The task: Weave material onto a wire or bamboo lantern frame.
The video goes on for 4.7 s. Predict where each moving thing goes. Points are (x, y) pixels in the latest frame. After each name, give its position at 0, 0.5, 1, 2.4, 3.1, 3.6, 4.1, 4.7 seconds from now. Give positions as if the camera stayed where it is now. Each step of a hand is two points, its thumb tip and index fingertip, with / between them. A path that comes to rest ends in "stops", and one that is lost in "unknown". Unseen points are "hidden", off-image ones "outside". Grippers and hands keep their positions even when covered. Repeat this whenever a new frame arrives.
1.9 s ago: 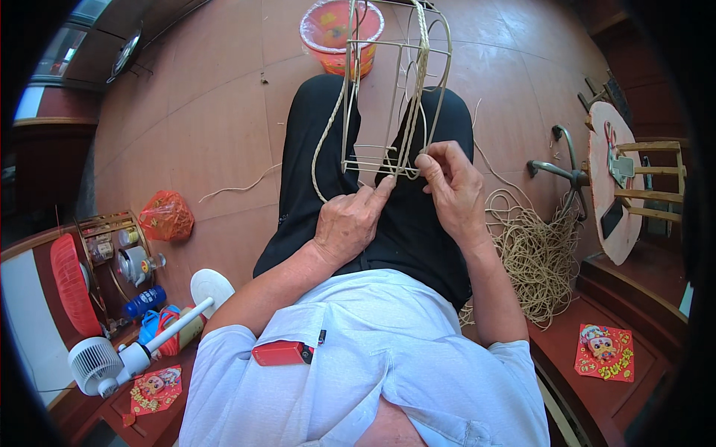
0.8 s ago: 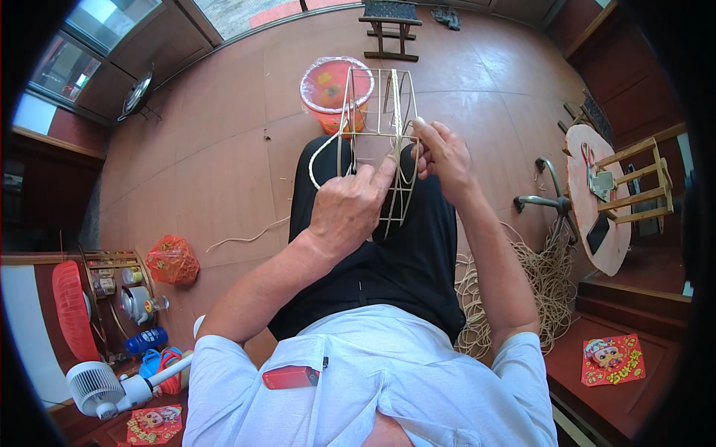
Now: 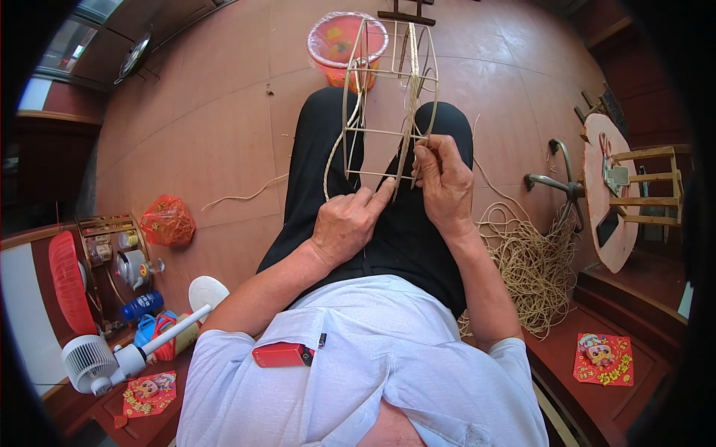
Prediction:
long twisted straw cord: (329, 165) (356, 111) (358, 121) (230, 106) (209, 204) (258, 177) (296, 175) (308, 158)
left hand: (373, 205)/(391, 179) (390, 147)/(405, 130) (381, 184)/(399, 162) (96, 86)/(103, 73) (85, 111)/(84, 79) (365, 182)/(380, 166) (374, 188)/(384, 174) (394, 216)/(386, 211)
right hand: (419, 148)/(421, 149) (431, 60)/(425, 71) (431, 148)/(431, 139) (409, 143)/(411, 130) (407, 143)/(407, 130) (403, 144)/(403, 132) stops

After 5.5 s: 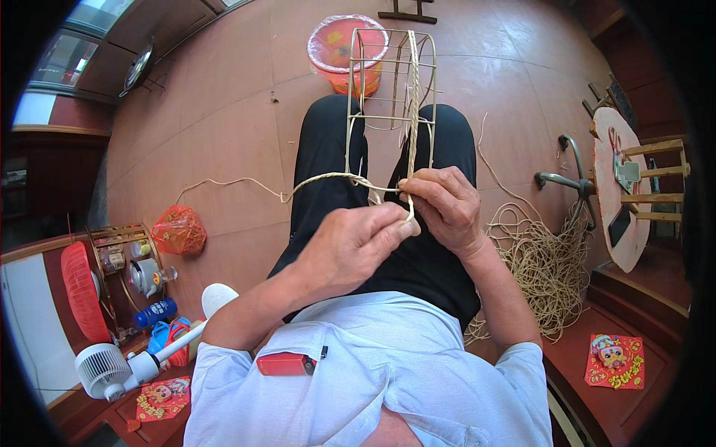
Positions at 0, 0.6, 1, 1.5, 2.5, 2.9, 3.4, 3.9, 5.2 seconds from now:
long twisted straw cord: (324, 175) (292, 170) (271, 214) (275, 168) (308, 187) (308, 147) (223, 163) (257, 179) (323, 127)
left hand: (406, 224)/(410, 228) (221, 145)/(247, 148) (150, 234)/(157, 235) (95, 151)/(99, 143) (391, 228)/(410, 209) (394, 262)/(414, 238) (64, 130)/(77, 104) (117, 172)/(123, 169) (380, 215)/(395, 195)
right hand: (410, 195)/(408, 180) (406, 187)/(412, 178) (409, 184)/(414, 177) (414, 183)/(423, 180) (421, 188)/(412, 181) (410, 189)/(415, 182) (397, 194)/(410, 186) (399, 181)/(414, 174) (411, 182)/(409, 173)

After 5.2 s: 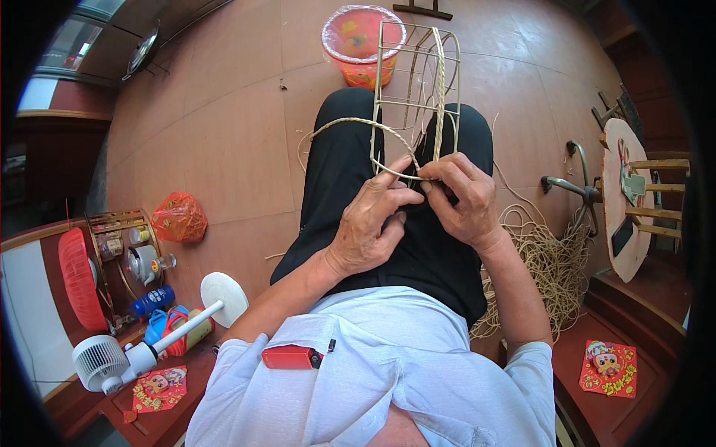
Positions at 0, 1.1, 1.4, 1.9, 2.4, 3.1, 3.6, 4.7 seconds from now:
long twisted straw cord: (341, 120) (339, 153) (351, 136) (283, 176) (267, 201) (329, 149) (335, 158) (283, 187)
left hand: (395, 214)/(413, 194) (415, 229)/(432, 223) (403, 244)/(425, 234) (97, 167)/(113, 148) (94, 245)/(96, 246) (337, 218)/(348, 210) (402, 215)/(410, 177) (129, 206)/(137, 204)
right hand: (430, 183)/(429, 173) (437, 183)/(431, 178) (428, 189)/(426, 176) (411, 185)/(424, 178) (410, 185)/(425, 180) (416, 178)/(418, 170) (417, 183)/(422, 172) (407, 185)/(423, 180)

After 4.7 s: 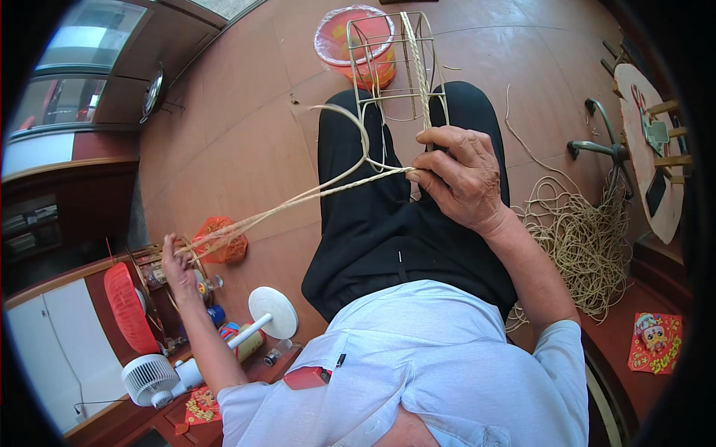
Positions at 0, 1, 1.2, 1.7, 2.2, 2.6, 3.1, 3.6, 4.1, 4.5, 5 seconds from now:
long twisted straw cord: (302, 199) (332, 155) (337, 147) (343, 146) (302, 201) (285, 204) (255, 203) (256, 186) (410, 162) stops
left hand: (166, 237)/(173, 234) (394, 205)/(396, 177) (412, 197)/(412, 160) (385, 231)/(376, 229) (142, 239)/(163, 231) (103, 253)/(110, 239) (43, 269)/(45, 254) (53, 250)/(51, 253) (401, 167)/(402, 144) (409, 154)/(397, 147) (407, 150)/(395, 142)
right hand: (412, 176)/(427, 168) (417, 170)/(418, 159) (423, 170)/(420, 159) (420, 176)/(422, 161) (412, 173)/(422, 162) (416, 174)/(426, 164) (409, 171)/(424, 163) (413, 170)/(425, 163) (418, 167)/(425, 158) (449, 172)/(453, 158) (421, 167)/(427, 151)

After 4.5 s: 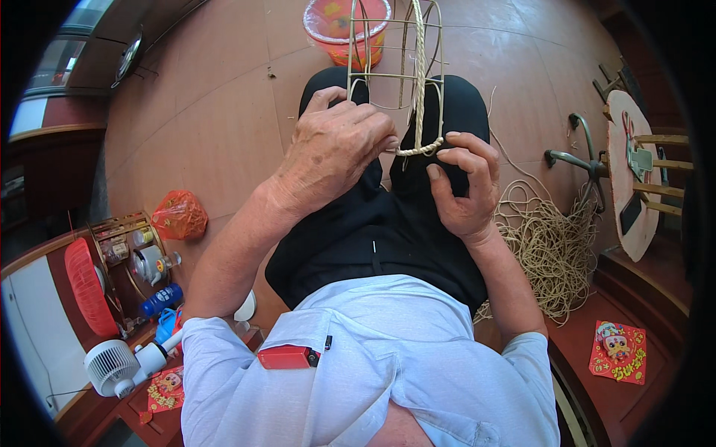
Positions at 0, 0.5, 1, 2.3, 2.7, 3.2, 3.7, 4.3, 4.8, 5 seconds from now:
long twisted straw cord: (401, 152) (399, 147) (395, 137) (335, 163) (260, 158) (242, 179) (310, 137) (314, 141) (319, 136) (327, 136)
left hand: (395, 141)/(383, 132) (394, 137)/(383, 127) (389, 124)/(376, 112) (338, 218)/(325, 195) (97, 176)/(103, 157) (64, 231)/(70, 242) (190, 157)/(195, 149) (374, 181)/(381, 157) (402, 177)/(401, 158) (401, 195)/(394, 192)
right hand: (433, 165)/(442, 152) (406, 156)/(416, 141) (410, 155)/(409, 143) (395, 163)/(404, 152) (392, 158)/(407, 152) (388, 161)/(404, 156) (392, 152)/(405, 148) (397, 154)/(400, 142) (402, 157)/(404, 145) (407, 162)/(408, 146)

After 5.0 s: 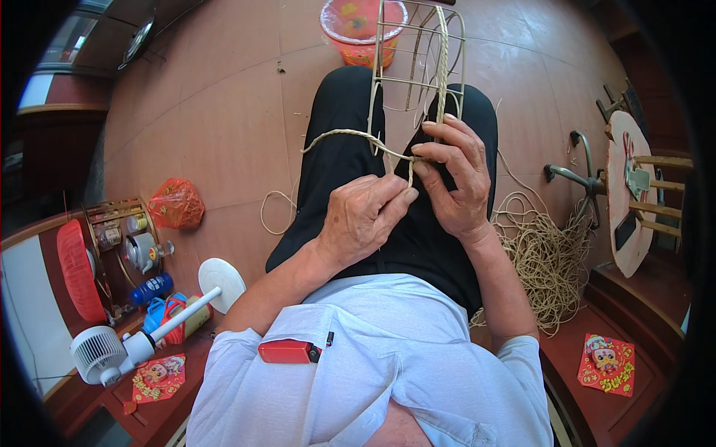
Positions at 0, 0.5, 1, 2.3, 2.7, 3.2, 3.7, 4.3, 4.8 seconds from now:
wire lantern frame: (417, 78) (417, 76) (417, 75) (418, 80) (410, 90) (401, 102) (405, 109) (401, 111) (402, 115)
long twisted straw cord: (341, 132) (355, 128) (354, 129) (251, 165) (383, 179) (390, 177) (401, 145) (401, 115) (400, 97)
left hand: (410, 196)/(403, 192) (405, 232)/(400, 228) (402, 238)/(394, 233) (39, 217)/(41, 219) (366, 188)/(375, 159) (391, 168)/(389, 158) (395, 112)/(390, 103) (397, 54)/(390, 46) (403, 35)/(395, 30)
right hand: (418, 164)/(421, 148) (410, 167)/(420, 150) (402, 166)/(415, 156) (400, 167)/(413, 164) unknown

